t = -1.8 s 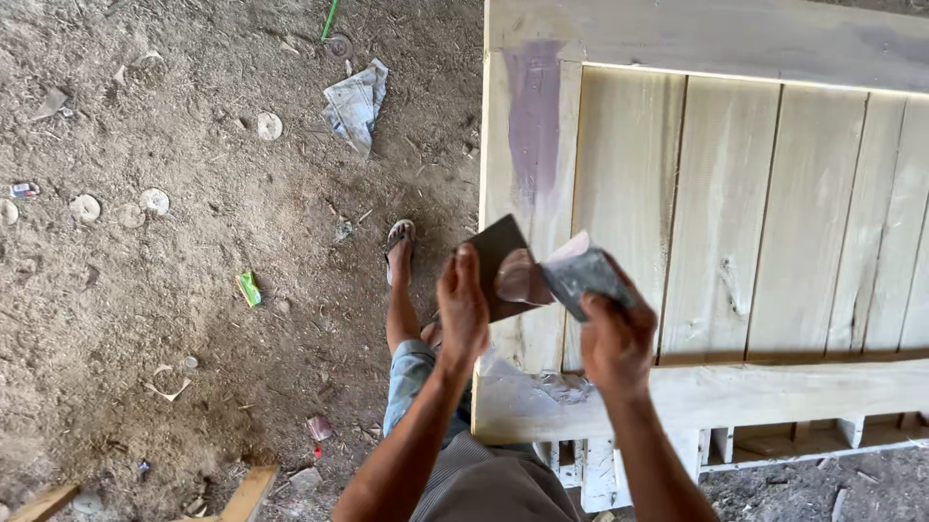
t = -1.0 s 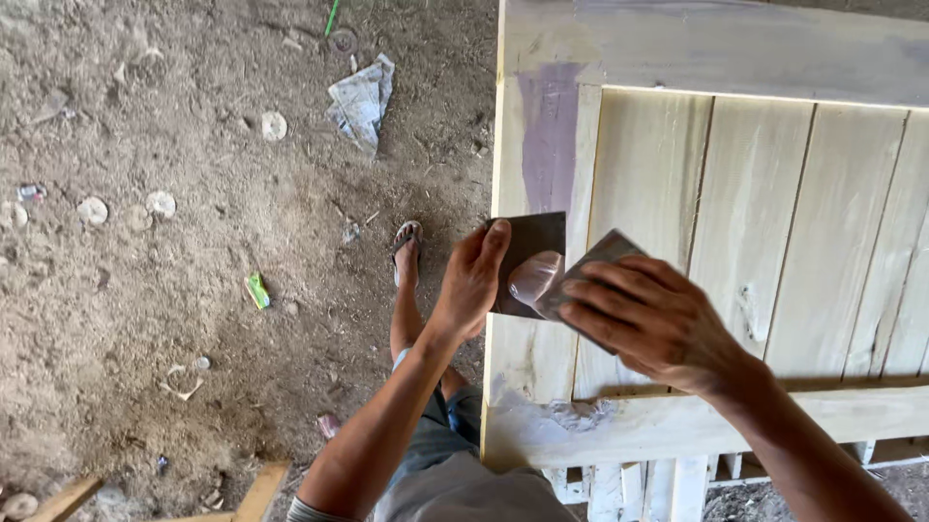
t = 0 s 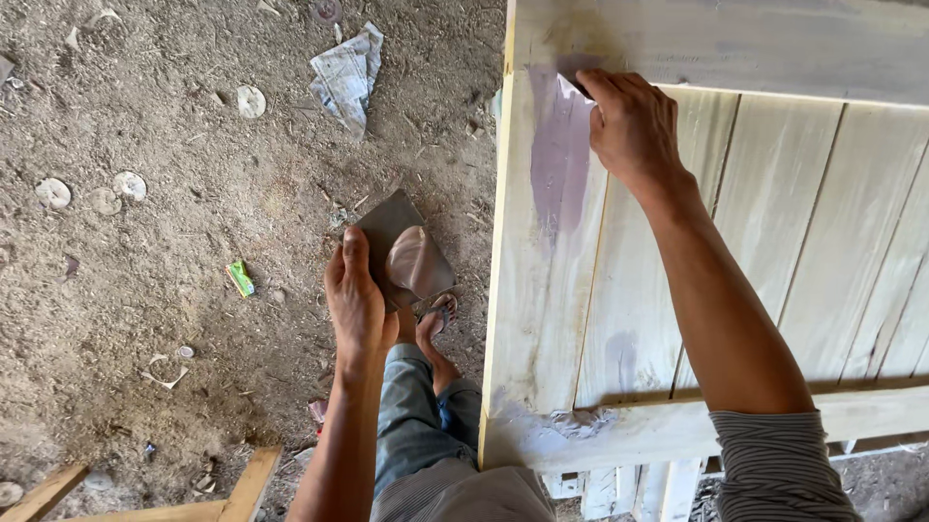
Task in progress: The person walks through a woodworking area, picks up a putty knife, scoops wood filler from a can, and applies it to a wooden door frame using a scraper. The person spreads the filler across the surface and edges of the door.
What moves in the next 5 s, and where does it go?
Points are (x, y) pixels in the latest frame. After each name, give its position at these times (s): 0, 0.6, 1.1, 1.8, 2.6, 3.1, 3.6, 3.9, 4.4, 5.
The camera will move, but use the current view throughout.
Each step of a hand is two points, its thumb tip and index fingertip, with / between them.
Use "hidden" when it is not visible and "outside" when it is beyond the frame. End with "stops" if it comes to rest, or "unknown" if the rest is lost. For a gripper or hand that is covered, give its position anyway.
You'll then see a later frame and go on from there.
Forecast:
square metal plate with a blob of filler: (399, 249) (409, 293) (391, 309) (388, 324) (426, 364) (440, 367) (460, 370) (462, 375) stops
small flat metal scraper: (581, 83) (582, 207) (581, 300) (554, 270) (594, 332) (592, 340) (577, 372) (597, 338) (609, 307) (588, 378)
left hand: (346, 235)/(377, 242) (363, 276)/(390, 280) (347, 296)/(374, 302) (343, 306)/(368, 324) (387, 342)/(411, 345) (407, 341)/(427, 355) (421, 352)/(446, 346) (427, 347)/(446, 353) (421, 358)/(446, 351) (420, 357)/(444, 352)
right hand: (601, 106)/(582, 78) (576, 226)/(562, 195) (580, 312)/(558, 294) (547, 294)/(536, 264) (593, 350)/(583, 326) (595, 353)/(578, 334) (572, 397)/(558, 375) (597, 354)/(585, 333) (614, 313)/(598, 306) (587, 395)/(571, 377)

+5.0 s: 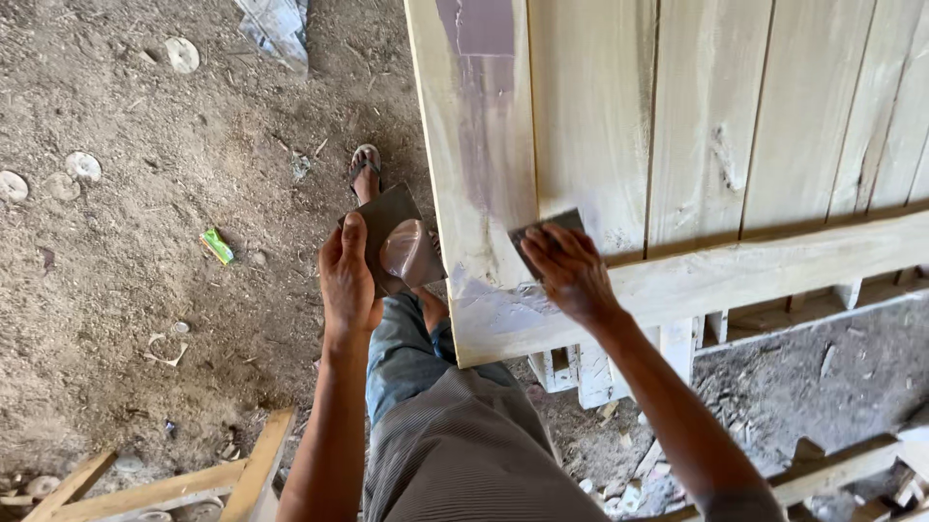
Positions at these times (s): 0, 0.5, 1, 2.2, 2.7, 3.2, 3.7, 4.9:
square metal plate with a blob of filler: (393, 239) (377, 245) (423, 261) (366, 245) (362, 245) (357, 257) (360, 271) outside
small flat metal scraper: (546, 239) (517, 197) (521, 294) (510, 254) (507, 322) (494, 332) (501, 338) outside
left hand: (345, 216)/(377, 217) (325, 230)/(355, 225) (391, 234)/(411, 248) (322, 229)/(347, 245) (315, 231)/(344, 244) (309, 243)/(340, 239) (310, 248)/(337, 265) outside
right hand: (549, 260)/(526, 239) (522, 212)/(504, 189) (531, 297)/(504, 287) (508, 270)/(488, 251) (505, 342)/(488, 322) (489, 349)/(476, 323) (511, 348)/(488, 325) (411, 11)/outside

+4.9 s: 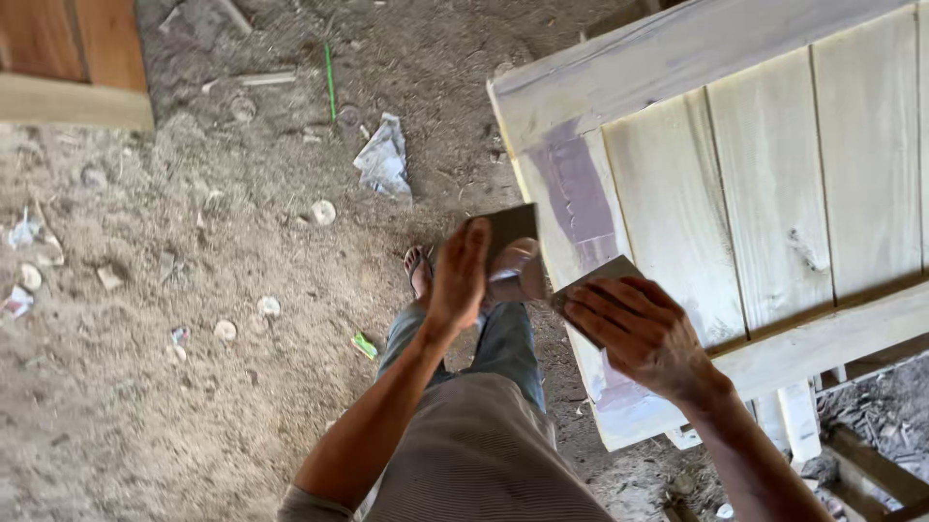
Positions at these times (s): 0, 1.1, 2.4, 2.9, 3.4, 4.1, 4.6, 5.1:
square metal plate with a blob of filler: (507, 255) (399, 111) outside outside outside outside outside outside
small flat metal scraper: (598, 296) (615, 149) (653, 25) (518, 87) (482, 70) (498, 59) (517, 88) (469, 102)
left hand: (480, 223)/(498, 229) (353, 49)/(370, 101) outside outside outside outside outside outside
right hand: (594, 311)/(569, 303) (613, 159)/(595, 136) (650, 48)/(657, 14) (521, 93)/(528, 72) (484, 76)/(485, 52) (514, 70)/(493, 47) (523, 94)/(524, 80) (465, 112)/(480, 89)

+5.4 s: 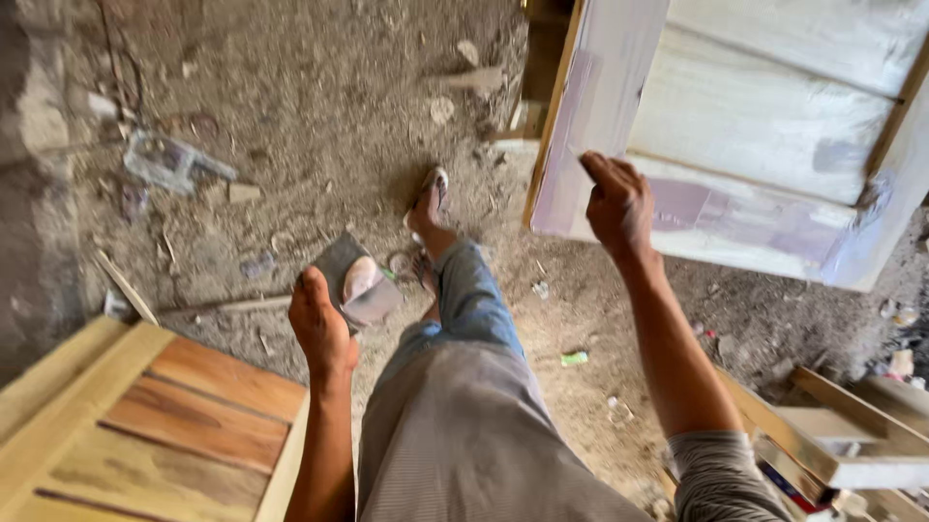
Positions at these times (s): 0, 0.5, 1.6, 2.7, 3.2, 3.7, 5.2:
square metal plate with a blob of filler: (353, 283) (316, 102) outside outside outside outside outside
small flat metal scraper: (589, 165) outside (598, 102) (560, 24) (572, 96) outside (533, 145)
left hand: (306, 270)/(330, 270) (264, 65)/(294, 77) outside outside outside outside outside
right hand: (604, 167)/(581, 157) outside (587, 113)/(604, 92) (542, 15)/(575, 9) (552, 93)/(572, 102) outside (513, 129)/(541, 128)

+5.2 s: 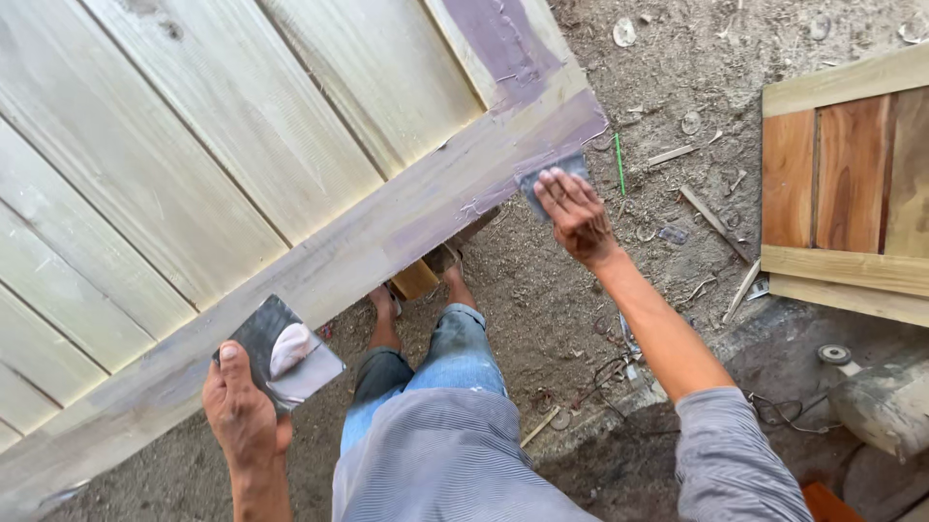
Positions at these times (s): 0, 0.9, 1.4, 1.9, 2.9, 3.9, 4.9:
square metal plate with a blob of filler: (283, 355) (129, 449) (86, 472) outside outside outside outside
small flat metal scraper: (553, 186) (503, 218) (256, 400) (173, 520) outside outside outside
left hand: (224, 346)/(255, 344) (39, 483)/(84, 447) (14, 484)/(66, 462) outside/(49, 519) outside outside outside
right hand: (554, 209)/(538, 193) (495, 229)/(494, 212) (274, 420)/(255, 397) outside/(158, 521) outside outside outside

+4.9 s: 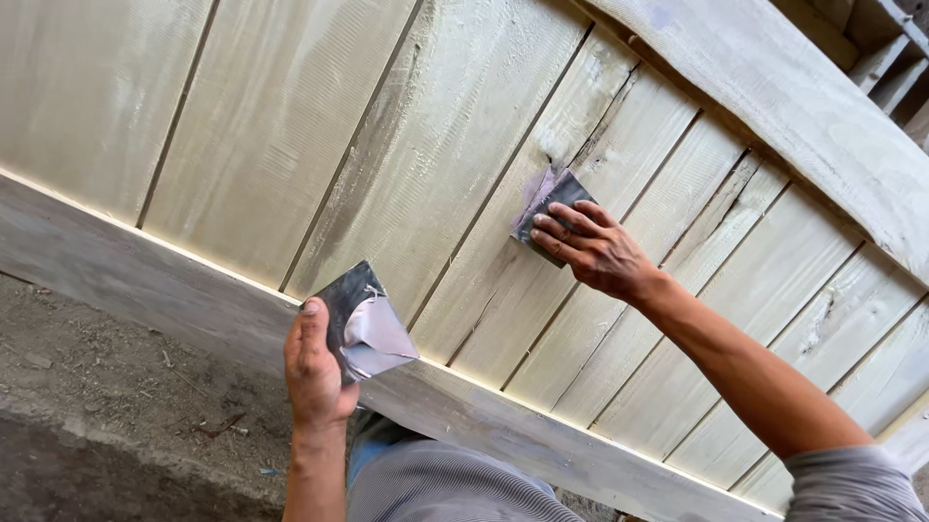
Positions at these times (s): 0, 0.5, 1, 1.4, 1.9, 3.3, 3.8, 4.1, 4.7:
square metal plate with a blob of filler: (363, 322) (461, 278) (485, 238) (438, 253) (440, 261) (407, 480) (331, 434) (342, 496) (354, 487)
small flat metal scraper: (553, 216) (587, 243) (591, 271) (611, 137) (597, 130) (426, 490) (503, 424) (484, 372) (500, 354)
left hand: (311, 305)/(346, 301) (425, 245)/(453, 257) (439, 213)/(469, 229) (397, 225)/(423, 232) (400, 232)/(428, 244) (363, 449)/(414, 420) (275, 460)/(310, 414) (289, 521)/(315, 493) (308, 508)/(332, 483)
right hand: (558, 242)/(534, 226) (586, 270)/(558, 264) (596, 276)/(563, 271) (617, 157)/(591, 153) (617, 131)/(596, 130) (451, 511)/(400, 498) (517, 421)/(479, 430) (496, 378)/(460, 381) (501, 363)/(476, 364)

